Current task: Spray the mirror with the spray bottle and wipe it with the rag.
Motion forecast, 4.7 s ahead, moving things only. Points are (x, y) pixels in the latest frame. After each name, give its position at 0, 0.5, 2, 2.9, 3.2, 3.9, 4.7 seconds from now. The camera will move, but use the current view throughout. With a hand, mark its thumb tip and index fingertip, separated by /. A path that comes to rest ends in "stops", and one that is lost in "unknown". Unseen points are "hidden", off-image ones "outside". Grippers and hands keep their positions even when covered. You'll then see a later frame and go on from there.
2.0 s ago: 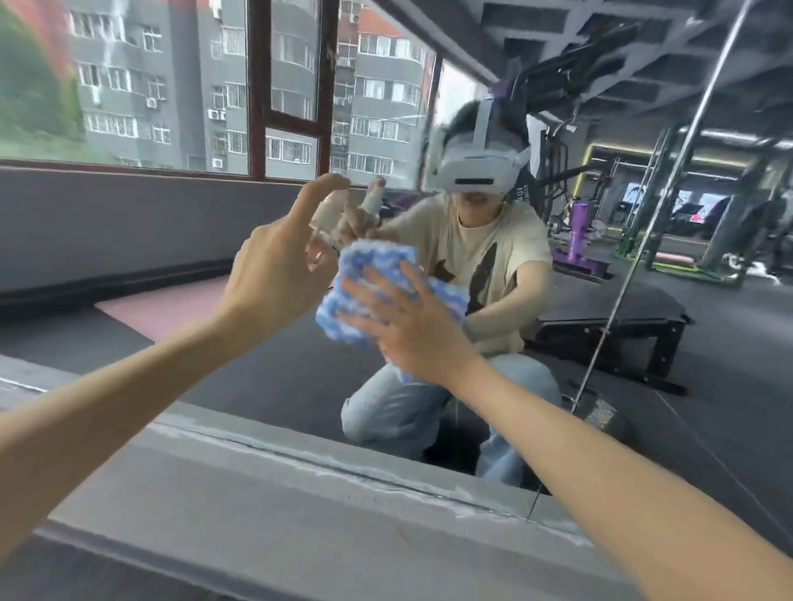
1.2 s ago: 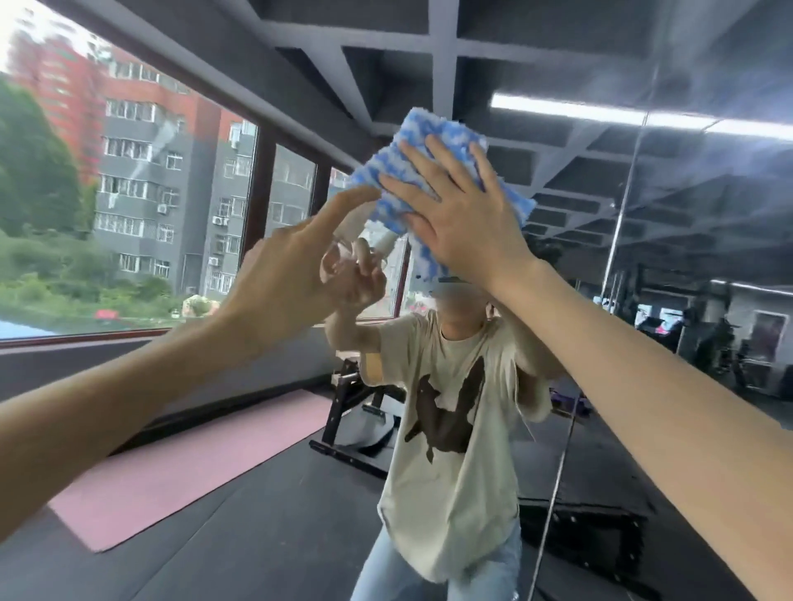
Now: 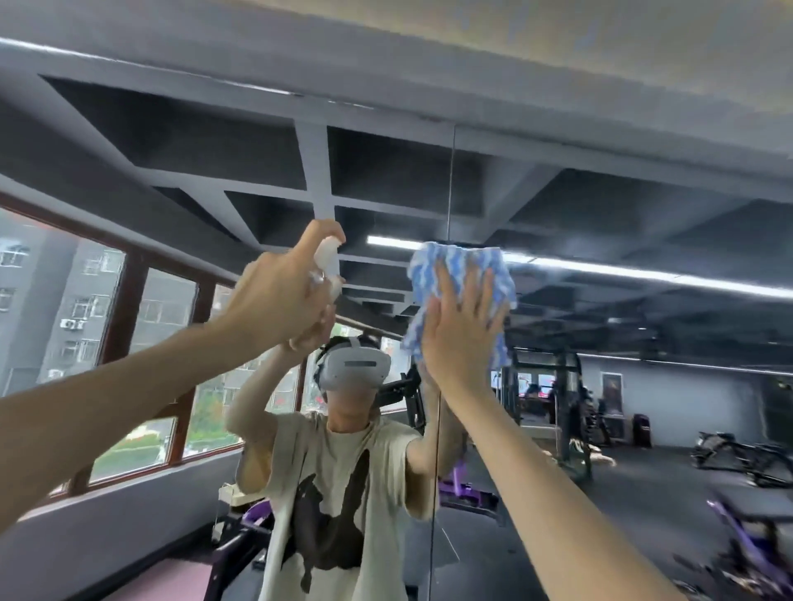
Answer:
blue and white wavy-patterned rag: (460, 297) (475, 220) (387, 179) (338, 219) (197, 192) (347, 199) (322, 254)
small clear spray bottle with white nozzle: (322, 278) (385, 229) (245, 209) (74, 203) (22, 196) (1, 195) (169, 229)
left hand: (328, 277)/(337, 231) (395, 229)/(410, 182) (258, 224)/(265, 167) (80, 221)/(96, 160) (34, 224)/(42, 153) (25, 215)/(19, 145) (188, 243)/(191, 186)
right hand: (440, 294)/(450, 257) (452, 216)/(458, 182) (371, 197)/(353, 147) (309, 205)/(330, 173) (166, 194)/(161, 157) (320, 186)/(345, 157) (291, 257)/(304, 210)

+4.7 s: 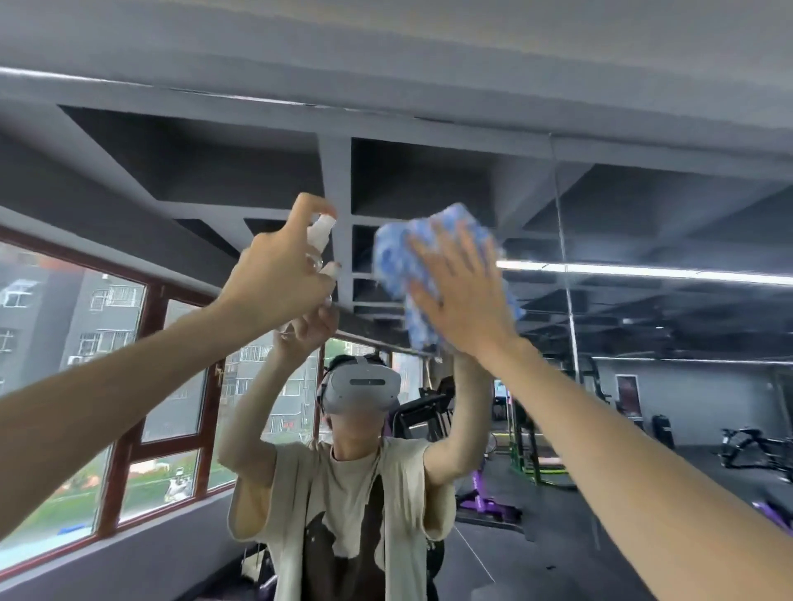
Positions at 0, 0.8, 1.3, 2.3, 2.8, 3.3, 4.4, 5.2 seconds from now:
blue and white wavy-patterned rag: (444, 273) (390, 262) (403, 210) (292, 288) (291, 294) (292, 296) (418, 201) (564, 324)
small clear spray bottle with white nozzle: (311, 257) (284, 278) (193, 279) (313, 287) (464, 321) (495, 339) (658, 297) (680, 322)
left hand: (330, 270)/(332, 210) (302, 295)/(307, 230) (202, 301)/(217, 234) (291, 232)/(299, 246) (334, 284)/(301, 238) (317, 283)/(307, 238) (456, 179)/(435, 144) (594, 361)/(617, 315)
right hand: (415, 277)/(420, 228) (372, 281)/(354, 240) (376, 206)/(379, 162) (293, 295)/(309, 264) (434, 310)/(463, 259) (468, 343)/(470, 289) (628, 298)/(644, 244) (651, 318)/(666, 276)

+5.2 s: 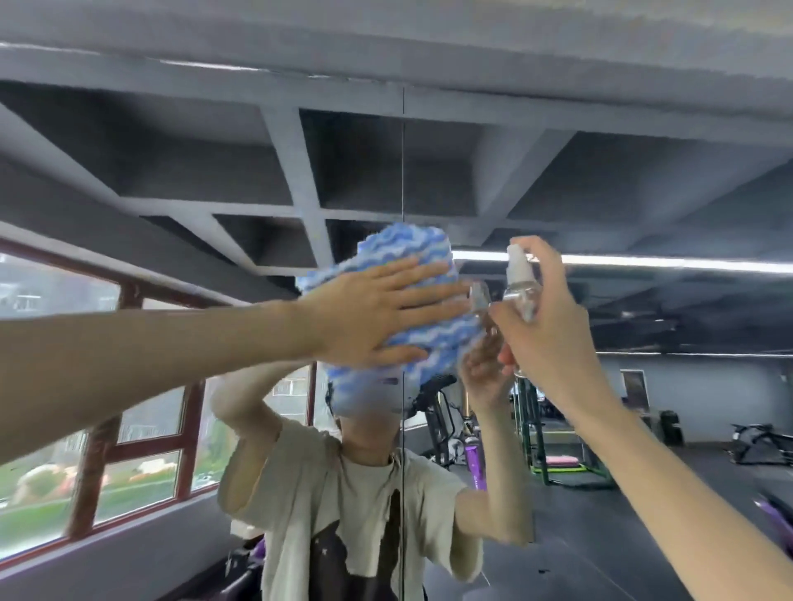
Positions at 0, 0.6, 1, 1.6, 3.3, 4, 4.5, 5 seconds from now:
blue and white wavy-patterned rag: (394, 304) (278, 170) (266, 170) (50, 124) (218, 414) (294, 159) (376, 133) (299, 134)
small clear spray bottle with white nozzle: (522, 297) (494, 308) (447, 294) (287, 277) (352, 344) (484, 342) (583, 300) (515, 327)
left hand: (425, 347)/(460, 291) (329, 154)/(294, 108) (313, 168)/(298, 114) (94, 105)/(58, 53) (244, 465)/(295, 403) (348, 165)/(340, 109) (421, 136)/(424, 84) (352, 144)/(353, 110)
right hand: (489, 292)/(507, 242) (463, 301)/(480, 248) (421, 285)/(443, 232) (256, 275)/(274, 213) (331, 349)/(339, 278) (458, 342)/(468, 275) (551, 305)/(571, 240) (486, 327)/(506, 262)

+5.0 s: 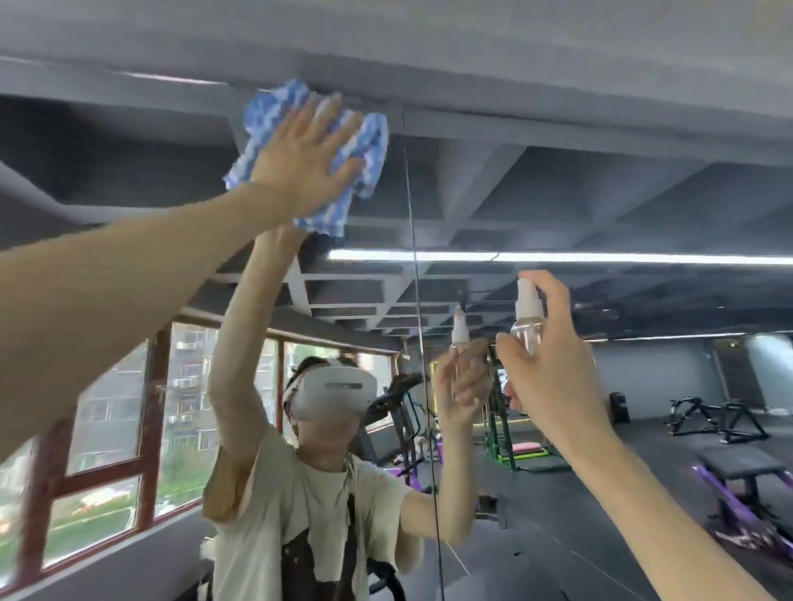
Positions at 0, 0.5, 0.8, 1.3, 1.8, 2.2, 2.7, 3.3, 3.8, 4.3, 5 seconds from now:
blue and white wavy-patterned rag: (310, 155) (351, 222) (379, 586) outside (151, 464) outside (114, 264) (240, 207) (362, 180) (379, 177) (356, 257)
small clear spray bottle with white nozzle: (529, 332) (532, 372) (538, 471) outside (361, 505) (218, 458) (303, 417) (417, 354) (495, 353) (512, 356) (528, 386)
left hand: (366, 166)/(357, 130) (401, 219)/(397, 178) outside outside (186, 515)/(237, 447) outside (171, 282)/(185, 225) (294, 195)/(266, 145) (407, 175)/(382, 125) (425, 194)/(424, 158) (396, 270)/(400, 238)
right hand: (503, 333)/(518, 274) (499, 369)/(515, 311) (511, 471)/(523, 398) outside/(433, 541) (328, 509)/(348, 422) (190, 456)/(204, 381) (283, 422)/(292, 343) (396, 360)/(397, 289) (469, 358)/(474, 292) (485, 357)/(493, 304) (495, 386)/(509, 325)

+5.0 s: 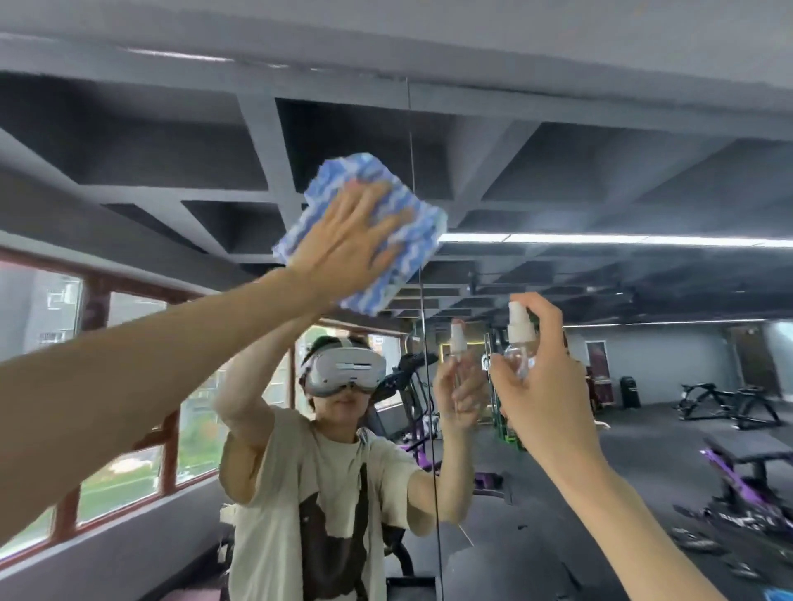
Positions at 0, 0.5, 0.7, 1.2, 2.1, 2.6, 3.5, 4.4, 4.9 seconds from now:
blue and white wavy-patterned rag: (362, 232) (307, 176) (246, 161) outside (156, 275) (255, 144) (353, 254) outside outside
small clear spray bottle with white nozzle: (522, 354) (429, 314) (397, 299) (294, 307) (361, 344) (495, 335) (543, 462) outside outside
left hand: (400, 244)/(405, 214) (349, 176)/(338, 125) (290, 156)/(273, 105) (22, 120)/outside (210, 263)/(170, 210) (307, 142)/(289, 93) (397, 275)/(399, 226) outside outside
right hand: (491, 354)/(506, 296) (405, 320)/(404, 265) (372, 304)/(378, 241) (268, 311)/(274, 249) (335, 352)/(348, 280) (474, 343)/(482, 274) (512, 460)/(530, 404) outside outside

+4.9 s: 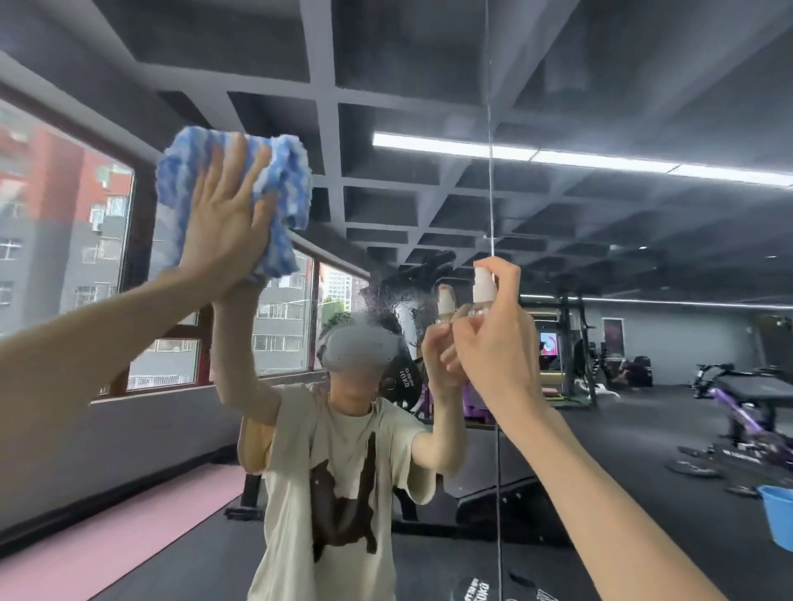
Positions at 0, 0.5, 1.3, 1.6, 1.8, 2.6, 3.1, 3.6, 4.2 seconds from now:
blue and white wavy-patterned rag: (233, 202) (398, 217) (458, 4) (565, 118) (526, 5) (501, 101) (392, 111) (278, 329) (336, 520)
small clear spray bottle with white nozzle: (483, 315) (519, 229) (647, 84) (684, 83) (682, 62) (639, 54) (545, 164) (483, 454) (469, 501)
left hand: (268, 186)/(258, 141) (436, 254)/(454, 211) (501, 8)/outside (590, 150)/(618, 124) (575, 25)/outside (517, 132)/(552, 114) (434, 143)/(454, 97) (314, 360)/(335, 310) (361, 567)/(406, 520)
right hand: (460, 314)/(475, 261) (504, 232)/(516, 180) (631, 89)/(645, 37) (670, 88)/(684, 40) (669, 66)/(683, 15) (624, 56)/(647, 6) (526, 173)/(541, 117) (463, 454)/(470, 400) (450, 497)/(459, 435)

